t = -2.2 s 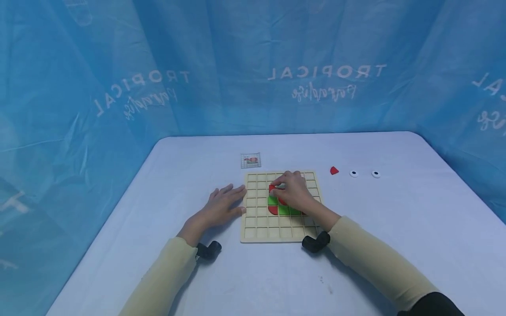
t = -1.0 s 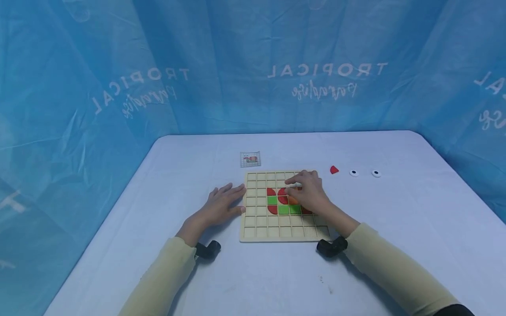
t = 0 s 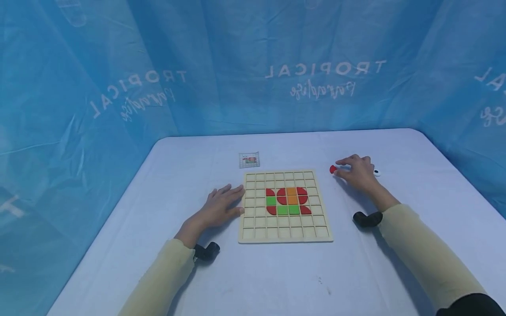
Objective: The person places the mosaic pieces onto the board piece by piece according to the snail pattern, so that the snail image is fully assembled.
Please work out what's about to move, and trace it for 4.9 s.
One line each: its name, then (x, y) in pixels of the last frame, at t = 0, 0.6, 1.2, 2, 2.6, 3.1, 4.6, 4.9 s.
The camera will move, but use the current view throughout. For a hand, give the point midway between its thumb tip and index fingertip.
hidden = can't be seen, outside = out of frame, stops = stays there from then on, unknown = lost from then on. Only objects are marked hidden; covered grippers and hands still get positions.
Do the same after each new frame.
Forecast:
red quarter-circle mosaic piece: (333, 169) (333, 169) (334, 171) (309, 183) (265, 188) (260, 191) stops
right hand: (331, 168) (327, 169) (331, 171) (304, 183) (262, 188) (255, 190) (341, 171) (350, 171)

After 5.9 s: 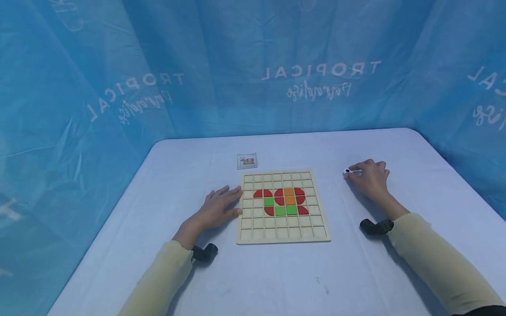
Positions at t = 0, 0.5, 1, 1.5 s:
white eye piece with black pupil: (347, 171) (304, 176) (273, 180) (269, 182)
right hand: (342, 171) (299, 177) (268, 180) (264, 182)

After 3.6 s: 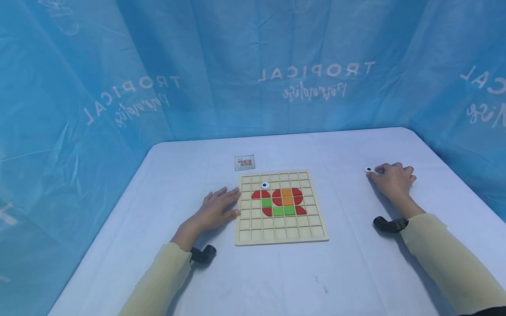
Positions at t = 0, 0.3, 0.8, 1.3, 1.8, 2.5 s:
white eye piece with black pupil: (369, 169) (366, 170) (364, 170) (334, 169) (276, 177) (256, 181)
right hand: (367, 171) (362, 171) (359, 170) (329, 170) (271, 178) (250, 180)

